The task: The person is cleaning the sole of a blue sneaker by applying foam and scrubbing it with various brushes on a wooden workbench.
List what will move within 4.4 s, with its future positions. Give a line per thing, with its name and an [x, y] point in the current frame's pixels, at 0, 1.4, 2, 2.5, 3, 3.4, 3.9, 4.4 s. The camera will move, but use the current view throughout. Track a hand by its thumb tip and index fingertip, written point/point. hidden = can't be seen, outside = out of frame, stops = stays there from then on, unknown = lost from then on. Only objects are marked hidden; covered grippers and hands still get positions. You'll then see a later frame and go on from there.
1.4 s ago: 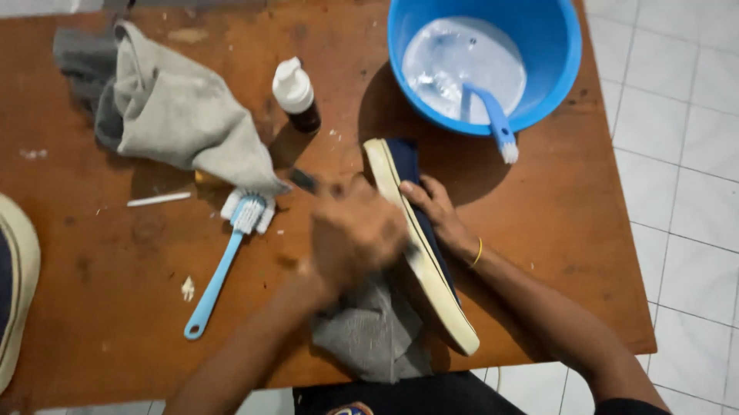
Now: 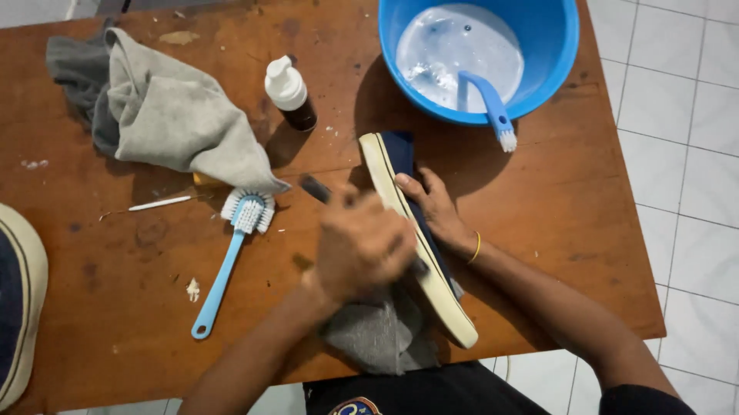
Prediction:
black-handled scrub brush: [364, 225] [368, 261] [378, 273] [368, 260] [325, 223] [326, 216] [316, 212] [320, 210]
left hand: [410, 210]/[390, 228] [420, 247]/[397, 270] [435, 268]/[409, 282] [427, 258]/[401, 276] [355, 208]/[340, 236] [357, 207]/[342, 231] [346, 200]/[333, 228] [342, 193]/[328, 221]
right hand: [396, 177]/[397, 172] [388, 174]/[393, 178] [394, 172]/[397, 171] [389, 176]/[397, 176] [413, 165]/[420, 167] [413, 153]/[402, 178] [398, 195]/[424, 169] [409, 221]/[418, 166]

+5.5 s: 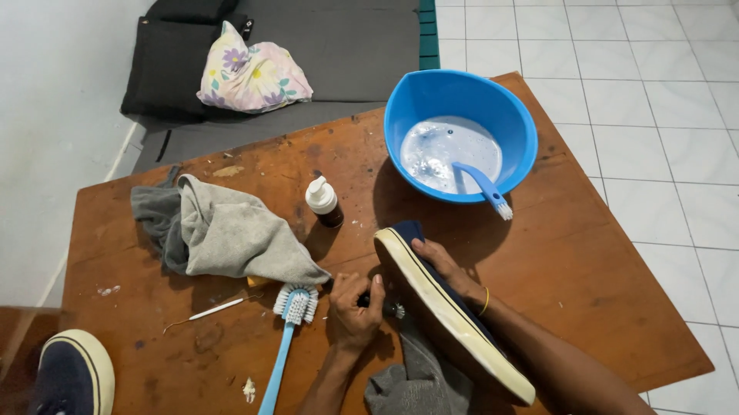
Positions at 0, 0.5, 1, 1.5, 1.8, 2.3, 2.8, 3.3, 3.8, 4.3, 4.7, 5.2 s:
right hand: [424, 269]/[413, 243] [411, 238]/[406, 252] [409, 234]/[404, 249] [410, 237]/[406, 258] [410, 238]/[409, 257] [417, 250]/[418, 253] [418, 261]/[413, 248] [409, 243]/[411, 256] stops

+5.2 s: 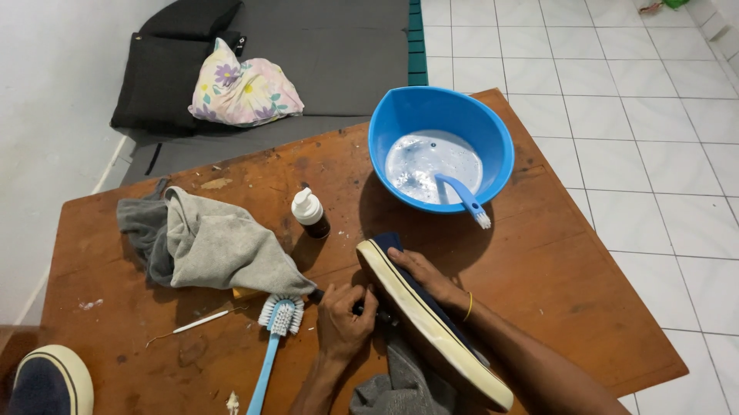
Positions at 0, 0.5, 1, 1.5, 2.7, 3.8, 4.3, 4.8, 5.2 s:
black-handled scrub brush: [353, 308] [354, 307] [346, 309] [320, 248] stops
left hand: [372, 289]/[361, 313] [372, 289]/[362, 314] [359, 287]/[350, 315] [362, 229]/[340, 259] [364, 236]/[344, 254] stops
right hand: [389, 252]/[397, 270] [390, 252]/[397, 269] [387, 253]/[383, 269] stops

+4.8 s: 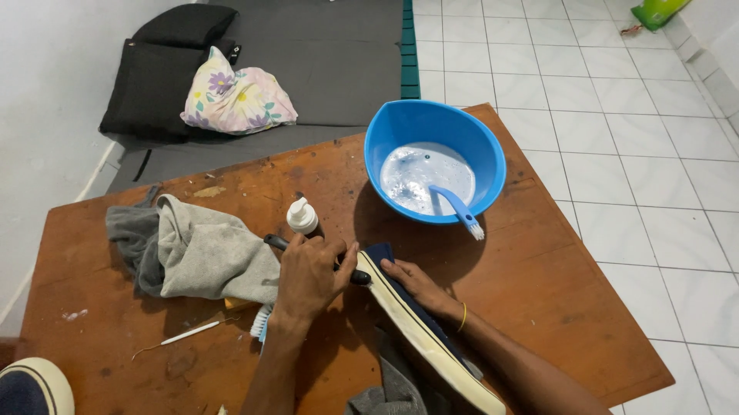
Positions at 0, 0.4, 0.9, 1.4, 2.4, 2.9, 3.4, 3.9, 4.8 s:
black-handled scrub brush: [318, 259] [318, 259] [317, 259] [317, 259] [318, 260] [296, 254] [307, 251] [320, 253] [319, 249]
left hand: [358, 244]/[342, 259] [358, 244]/[342, 259] [359, 244]/[342, 261] [358, 244]/[342, 261] [358, 245]/[343, 260] [339, 232]/[321, 257] [342, 235]/[338, 256] [354, 240]/[344, 257] [354, 245]/[346, 256]

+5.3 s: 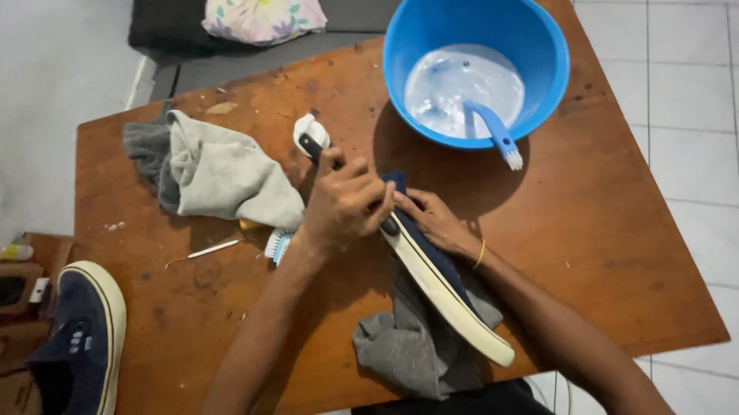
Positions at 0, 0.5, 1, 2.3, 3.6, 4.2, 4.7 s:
black-handled scrub brush: [349, 184] [326, 174] [309, 167] [328, 207] [316, 198] [311, 190] [315, 200]
left hand: [383, 170]/[367, 188] [366, 168]/[354, 191] [356, 163]/[344, 183] [365, 188]/[350, 216] [350, 178]/[336, 203] [343, 173]/[331, 199] [342, 178]/[331, 203]
right hand: [395, 193]/[391, 206] [395, 191]/[392, 208] [394, 190]/[393, 205] [392, 207]/[391, 212] stops

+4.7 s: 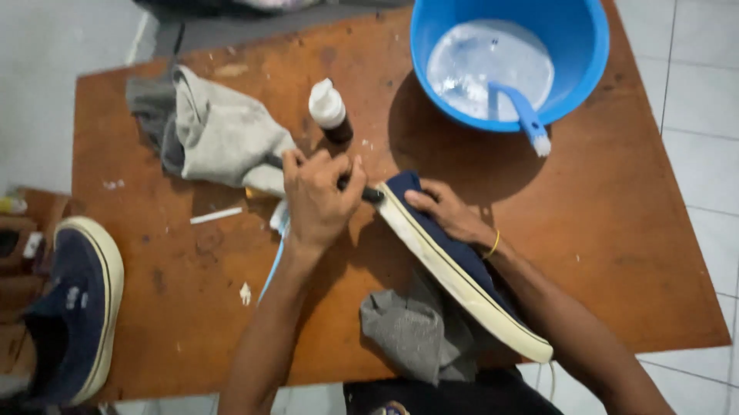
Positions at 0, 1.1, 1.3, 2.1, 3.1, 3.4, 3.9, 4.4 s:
black-handled scrub brush: [329, 176] [321, 181] [334, 193] [335, 183] [344, 172] [343, 165] [368, 202] [325, 164]
left hand: [358, 156]/[345, 181] [362, 158]/[345, 185] [375, 169]/[358, 198] [386, 177]/[369, 202] [398, 168]/[380, 186] [398, 167]/[380, 182] [411, 193]/[396, 204] [388, 164]/[371, 184]

